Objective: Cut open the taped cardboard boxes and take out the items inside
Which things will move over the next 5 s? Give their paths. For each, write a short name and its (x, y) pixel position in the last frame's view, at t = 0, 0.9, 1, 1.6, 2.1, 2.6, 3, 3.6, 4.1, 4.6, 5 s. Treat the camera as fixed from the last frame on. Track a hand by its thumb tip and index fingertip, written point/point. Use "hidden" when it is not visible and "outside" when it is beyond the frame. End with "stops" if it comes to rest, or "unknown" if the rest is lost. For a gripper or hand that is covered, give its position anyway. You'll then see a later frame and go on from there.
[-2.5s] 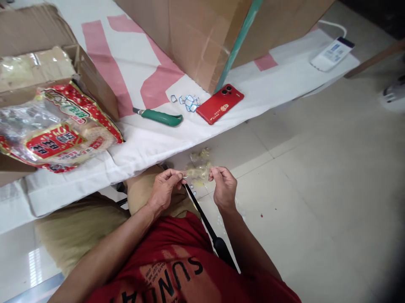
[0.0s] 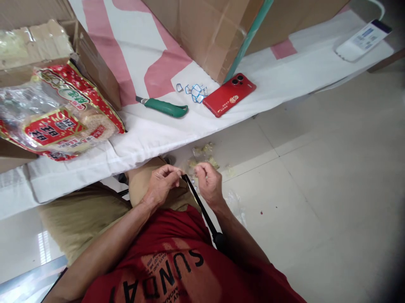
red and clear rice cracker bag: (56, 118) (56, 118) (56, 118) (56, 118) (56, 118) (56, 118) (56, 118) (67, 111) (60, 131) (55, 131) (63, 130)
strip of clear tape: (189, 171) (183, 169) (186, 167) (180, 167) (184, 169) (184, 168) (158, 173) (145, 130) outside (7, 112) hidden
left hand: (183, 170)/(179, 174) (181, 173)/(180, 177) (181, 172)/(178, 178) (168, 171)/(164, 177) (175, 170)/(170, 175) (176, 172)/(170, 176) (149, 178)/(159, 180) (16, 98)/(17, 85) (25, 143)/(6, 128) (25, 144)/(21, 137) (21, 139)/(34, 136)
right hand: (200, 165)/(196, 170) (189, 166)/(185, 170) (192, 164)/(188, 168) (213, 161)/(213, 164) (209, 169)/(204, 170) (200, 172)/(193, 162) (169, 168)/(162, 177) (156, 120)/(155, 122) (6, 32)/outside (5, 93)/(3, 107) (32, 104)/(26, 118)

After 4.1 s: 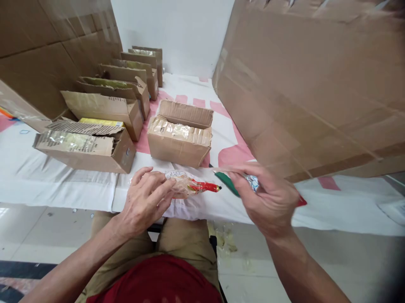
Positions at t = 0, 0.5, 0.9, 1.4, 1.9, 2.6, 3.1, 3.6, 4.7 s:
red and clear rice cracker bag: (179, 184) (179, 184) (181, 185) (183, 184) (183, 182) (184, 183) (184, 177) stops
strip of clear tape: (215, 170) (179, 175) hidden hidden hidden hidden hidden hidden hidden
left hand: (167, 188)/(176, 184) (167, 190)/(175, 190) (171, 189)/(180, 192) (175, 185)/(179, 195) (176, 183)/(175, 190) (177, 184)/(184, 174) (181, 177)/(181, 182) (180, 174)/(182, 178) (189, 174)/(181, 180)
right hand: (232, 171)/(227, 171) (192, 171)/(185, 176) (193, 177)/(187, 183) (192, 179)/(186, 185) (193, 189)/(188, 184) (195, 184)/(188, 183) (200, 181)/(189, 181) (202, 183)/(196, 181) (194, 172)/(189, 171)

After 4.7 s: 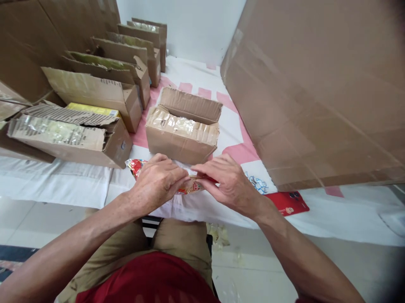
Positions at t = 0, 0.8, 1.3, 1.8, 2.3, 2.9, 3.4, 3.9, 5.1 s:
red and clear rice cracker bag: (185, 179) (176, 189) (175, 195) (185, 189) (181, 187) (183, 185) (186, 185) (185, 188) (180, 212)
left hand: (191, 178)/(182, 183) (185, 208)/(193, 199) (184, 217)/(192, 212) (179, 195)/(184, 193) (178, 182)/(179, 184) (188, 177)/(193, 174) (186, 174)/(188, 177) (182, 188)/(182, 194) (185, 186)/(188, 189)
right hand: (197, 176)/(192, 174) (204, 207)/(196, 208) (206, 211)/(197, 215) (206, 198)/(199, 196) (193, 181)/(193, 186) (203, 178)/(201, 184) (201, 176)/(200, 182) (202, 194)/(199, 190) (203, 192)/(200, 199)

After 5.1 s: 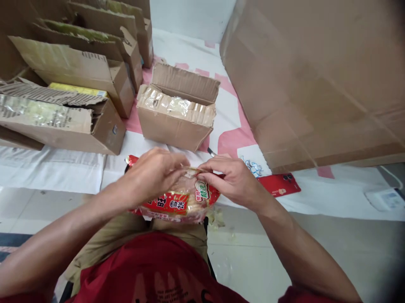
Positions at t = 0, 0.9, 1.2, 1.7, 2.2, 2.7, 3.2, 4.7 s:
red and clear rice cracker bag: (176, 194) (179, 187) (179, 177) (179, 175) (179, 172) (174, 169) (178, 157) (221, 179)
left hand: (180, 167)/(184, 171) (187, 162)/(191, 167) (185, 157)/(192, 158) (185, 157)/(193, 153) (184, 156)/(190, 155) (165, 141)/(168, 131) (140, 159)/(131, 144) (151, 126)/(162, 104)
right hand: (199, 173)/(196, 180) (196, 165)/(196, 172) (194, 158)/(192, 165) (196, 160)/(196, 166) (196, 154)/(195, 162) (195, 152)/(192, 158) (222, 156)/(226, 147) (245, 182)/(240, 174)

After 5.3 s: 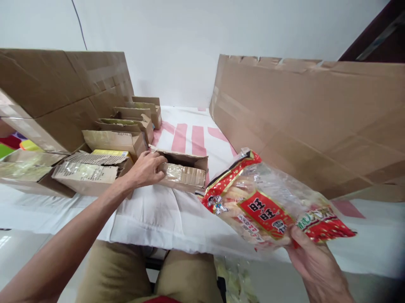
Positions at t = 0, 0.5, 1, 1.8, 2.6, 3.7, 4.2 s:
red and clear rice cracker bag: (269, 210) (229, 208) (196, 206) (191, 205) (85, 198) (140, 55) (86, 192)
open small cardboard box: (179, 172) (180, 162) stops
left hand: (159, 171)/(167, 164) (159, 159)/(167, 157) (87, 190)/(86, 176) (84, 187)/(82, 175) (62, 215)/(59, 201) (9, 90)/(51, 89) (61, 206)/(58, 203)

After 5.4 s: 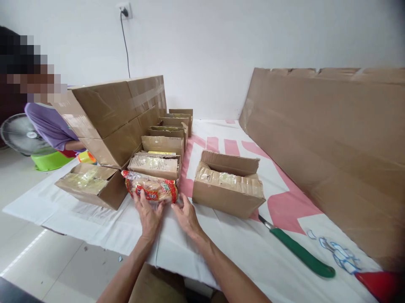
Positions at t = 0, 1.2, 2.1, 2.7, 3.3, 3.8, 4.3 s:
red and clear rice cracker bag: (151, 187) (157, 166) stops
open small cardboard box: (228, 185) (225, 202) (148, 195) (148, 192) (142, 192) stops
small cardboard box with yellowish tape: (92, 185) (92, 185) (92, 185) (92, 185) (92, 185) (71, 204) (101, 270)
left hand: (162, 199)/(143, 188) (193, 205)/(185, 189) (127, 214)/(111, 205) (157, 219)/(144, 207) (65, 180)/(50, 179) (36, 209)/(44, 211) unknown
right hand: (172, 205)/(175, 192) (248, 232)/(267, 206) (172, 219)/(178, 199) (173, 219)/(175, 201) (114, 246)/(115, 215) (101, 247)/(106, 215) outside/(159, 265)

